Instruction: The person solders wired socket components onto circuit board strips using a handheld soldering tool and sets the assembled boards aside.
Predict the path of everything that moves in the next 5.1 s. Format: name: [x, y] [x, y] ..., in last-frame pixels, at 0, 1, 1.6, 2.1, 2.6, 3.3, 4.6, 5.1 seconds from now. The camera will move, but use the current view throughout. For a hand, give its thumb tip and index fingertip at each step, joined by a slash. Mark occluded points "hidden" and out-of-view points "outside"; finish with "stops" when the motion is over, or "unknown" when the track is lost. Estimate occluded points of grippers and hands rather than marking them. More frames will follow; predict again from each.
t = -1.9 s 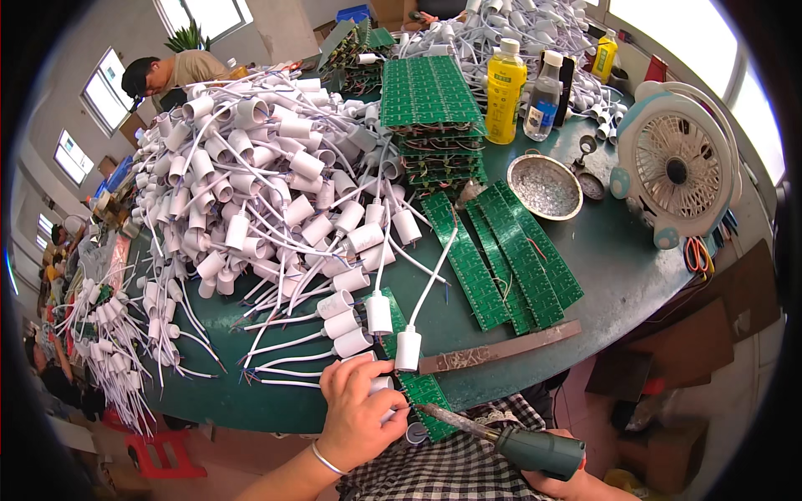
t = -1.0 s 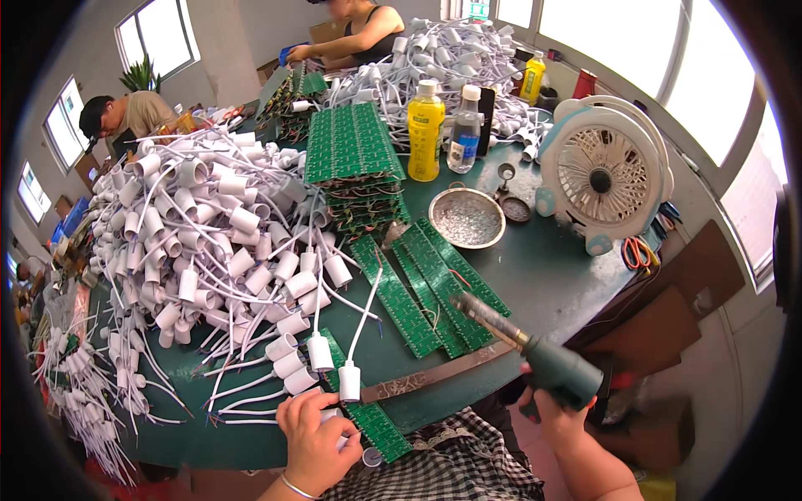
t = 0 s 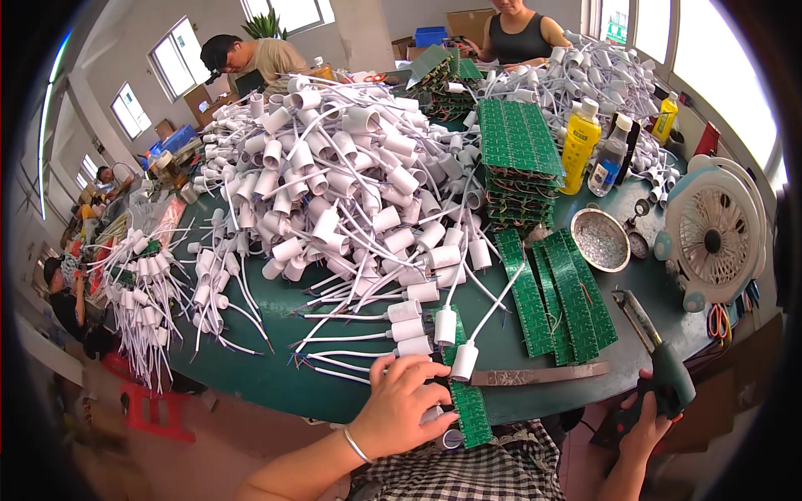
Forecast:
green soldering gun: [668, 376] [631, 409] [578, 471] [554, 479] [552, 478] [558, 476] [548, 481] [550, 480]
white wired socket: hidden [353, 434] [427, 415] stops
left hand: [451, 416]/[441, 405] [370, 442]/[357, 412] [435, 436]/[440, 429] [438, 433]/[439, 432] stops
right hand: [649, 392]/[660, 368] [606, 430]/[625, 398] [562, 490]/[560, 469] [536, 496]/[553, 465] [532, 495]/[549, 465] [542, 488]/[544, 470] [534, 490]/[533, 481] [538, 491]/[537, 479]

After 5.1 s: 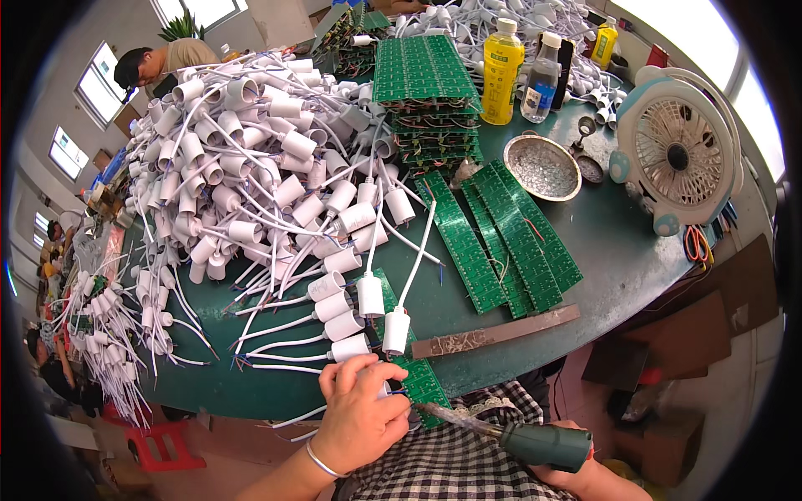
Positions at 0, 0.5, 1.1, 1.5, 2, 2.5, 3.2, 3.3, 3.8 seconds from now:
green soldering gun: [539, 445] [562, 337] [565, 320] [587, 350] [538, 457] [542, 452] [558, 437] stops
circuit board strip with white sockets attached: [405, 356] [407, 356] [399, 368] stops
left hand: [403, 416]/[400, 412] [404, 416]/[400, 413] [392, 430]/[389, 425] [389, 435]/[390, 427] [389, 436]/[390, 429] [389, 436]/[389, 430] [390, 434]/[389, 427] stops
right hand: [529, 457]/[524, 445] [557, 368]/[540, 314] [560, 350]/[545, 293] [575, 391]/[563, 332] [528, 473]/[526, 455] [530, 470]/[532, 448] [549, 466]/[535, 434] stops

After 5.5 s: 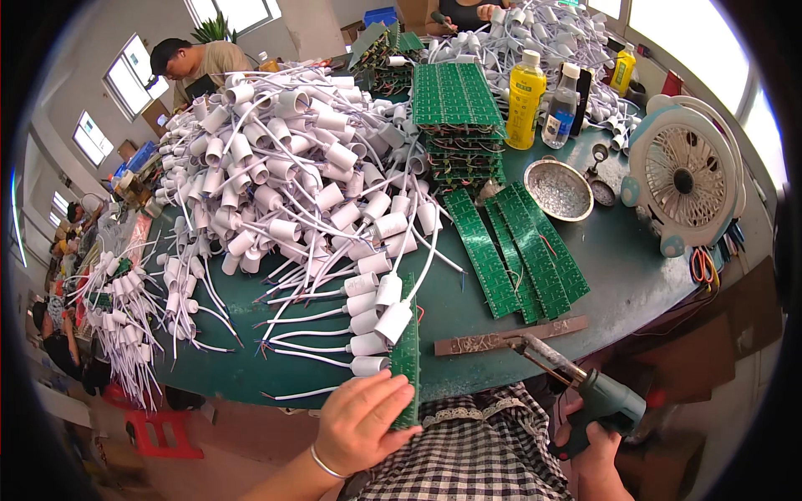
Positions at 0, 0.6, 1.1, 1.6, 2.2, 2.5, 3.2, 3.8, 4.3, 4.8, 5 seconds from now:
green soldering gun: [606, 398] [628, 345] [605, 349] [623, 358] [653, 372] [650, 368] [645, 349] [646, 365] [635, 351] [626, 321] [621, 322]
circuit board strip with white sockets attached: [403, 353] [103, 314] [99, 277] [112, 272] stops
bare green circuit board strip: [482, 253] [482, 253] [482, 253] [482, 253] [479, 252] [467, 271] [394, 346] [408, 353] stops
flat metal bar: [511, 338] [511, 338] [511, 338] [511, 338] [511, 338] [511, 338] [511, 338] [517, 333] [499, 347] stops
left hand: [414, 421]/[405, 385] [54, 389]/[59, 360] [103, 295]/[78, 274] [254, 291]/[255, 262] [483, 282]/[506, 271] [467, 289]/[483, 281] [410, 386]/[426, 375] [454, 355]/[463, 331] [446, 367]/[452, 338] [157, 352]/[152, 321] [195, 341]/[206, 308]
right hand: [595, 421]/[582, 399] [608, 378]/[599, 368] [580, 373]/[578, 362] [610, 387]/[591, 360] [638, 395]/[626, 370] [637, 390]/[631, 362] [632, 369]/[614, 355] [634, 385]/[626, 358] [616, 378]/[601, 352] [591, 352]/[591, 348] [586, 350]/[581, 345]

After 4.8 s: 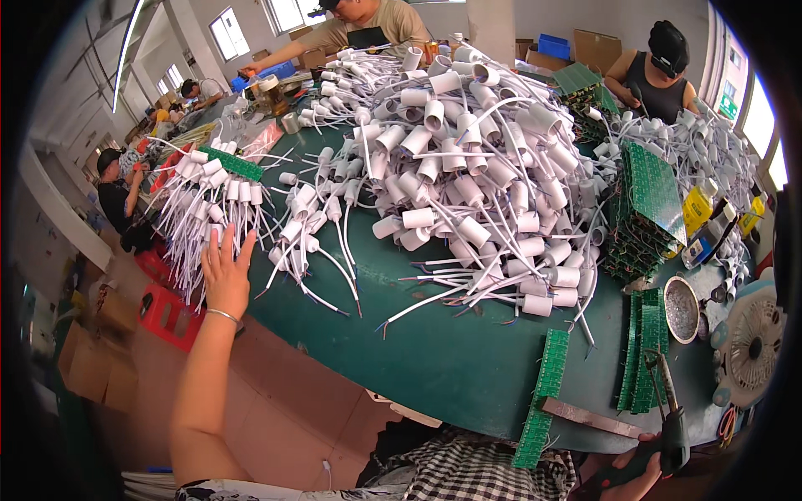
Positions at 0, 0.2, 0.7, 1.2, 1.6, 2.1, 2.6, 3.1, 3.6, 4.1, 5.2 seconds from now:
green soldering gun: [674, 438] [672, 437] [669, 450] [666, 459] [671, 455] [667, 437] [666, 442] [666, 437] [669, 444] [670, 447] [660, 442]
large bunch of white wired sockets: [301, 225] [301, 225] [325, 217] [510, 167] [536, 246] hidden hidden hidden hidden hidden hidden
handful of white wired sockets: hidden hidden hidden hidden [317, 216] [322, 203] [321, 178] [461, 57] hidden hidden hidden
small bunch of white wired sockets: hidden hidden hidden hidden hidden hidden hidden [349, 171] [349, 171] [347, 168] [395, 12]
left hand: [250, 266]/[266, 236] [297, 274]/[332, 251] [341, 251]/[346, 242] outside/[469, 3] [477, 192]/[463, 189] [336, 195]/[289, 183] [319, 193]/[310, 174] [462, 97]/[441, 39] [486, 187]/[495, 161] [354, 192]/[346, 170] [362, 31]/[348, 26]
right hand: [642, 451]/[640, 448] [641, 447]/[637, 443] [648, 459]/[639, 442] [650, 470]/[651, 450] [656, 466]/[643, 453] [657, 453]/[646, 432] [657, 454]/[648, 434] [657, 451]/[644, 432] [657, 461]/[648, 439] [656, 463]/[650, 443] [651, 456]/[646, 433]

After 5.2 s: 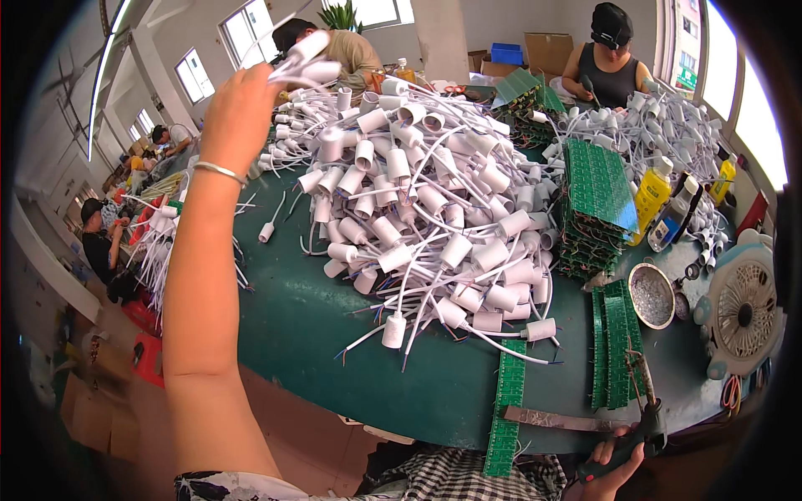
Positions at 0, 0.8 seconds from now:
left hand: [278, 84]/[266, 80] [285, 187]/[264, 176]

